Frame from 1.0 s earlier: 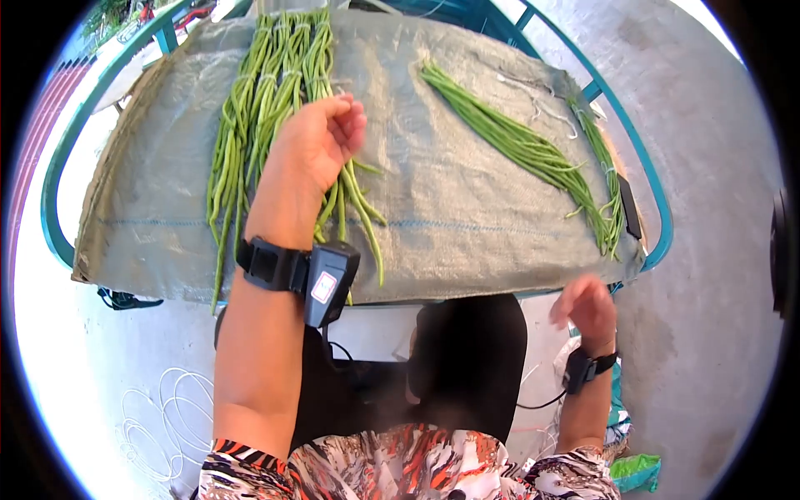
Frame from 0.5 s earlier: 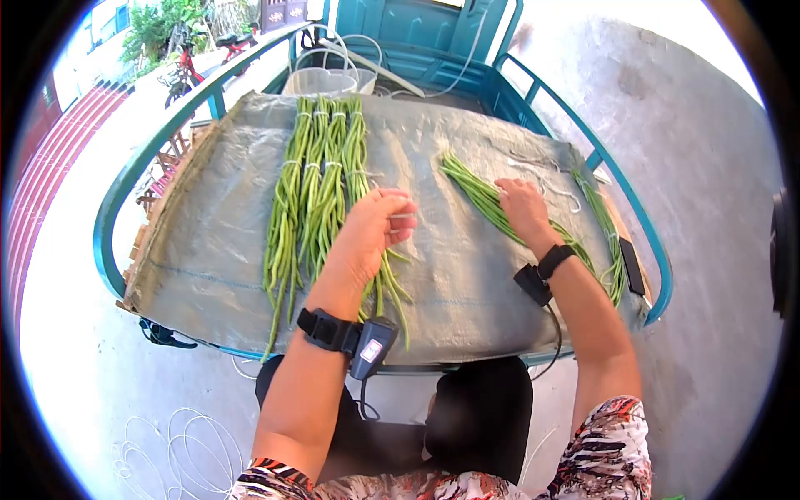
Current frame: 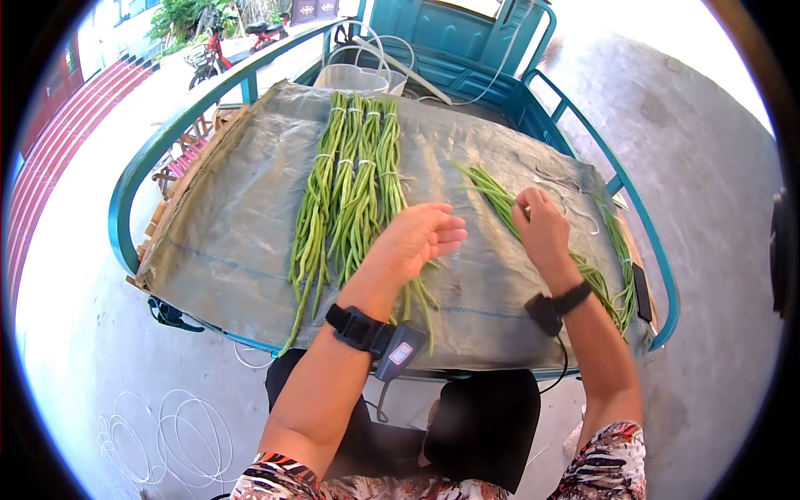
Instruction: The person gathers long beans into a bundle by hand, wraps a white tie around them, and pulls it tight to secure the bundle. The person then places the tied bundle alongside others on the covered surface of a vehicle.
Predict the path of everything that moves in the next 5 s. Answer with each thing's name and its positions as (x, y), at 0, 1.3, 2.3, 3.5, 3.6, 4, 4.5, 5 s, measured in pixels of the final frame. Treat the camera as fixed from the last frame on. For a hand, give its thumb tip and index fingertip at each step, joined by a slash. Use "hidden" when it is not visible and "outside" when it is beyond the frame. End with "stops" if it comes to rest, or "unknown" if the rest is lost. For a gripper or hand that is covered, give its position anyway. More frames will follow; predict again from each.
bunch of long green beans: (510, 212) (478, 260) (474, 292) (456, 288) (457, 287) (468, 288) stops
left hand: (447, 213)/(452, 212) (404, 190)/(411, 197) (416, 197)/(431, 199) (425, 193)/(439, 199) (429, 192)/(441, 197) (408, 190)/(419, 196) (395, 194)/(404, 198) (401, 197)/(415, 198)
right hand: (519, 208)/(522, 206) (526, 277)/(527, 267) (522, 230)/(526, 224) (465, 280)/(467, 265) (465, 281)/(468, 267) (517, 268)/(520, 273) (591, 249)/(599, 256) (506, 221)/(510, 219)

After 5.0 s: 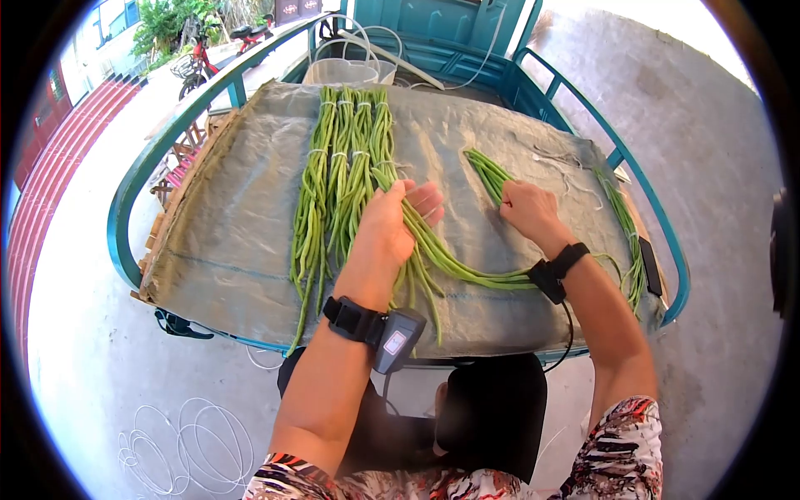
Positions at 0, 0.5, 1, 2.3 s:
bunch of long green beans: (469, 274) (453, 268) (455, 270) (463, 267)
right hand: (507, 202)/(511, 199) (458, 249)/(462, 244) (459, 237)/(461, 236) (530, 195)/(533, 194)

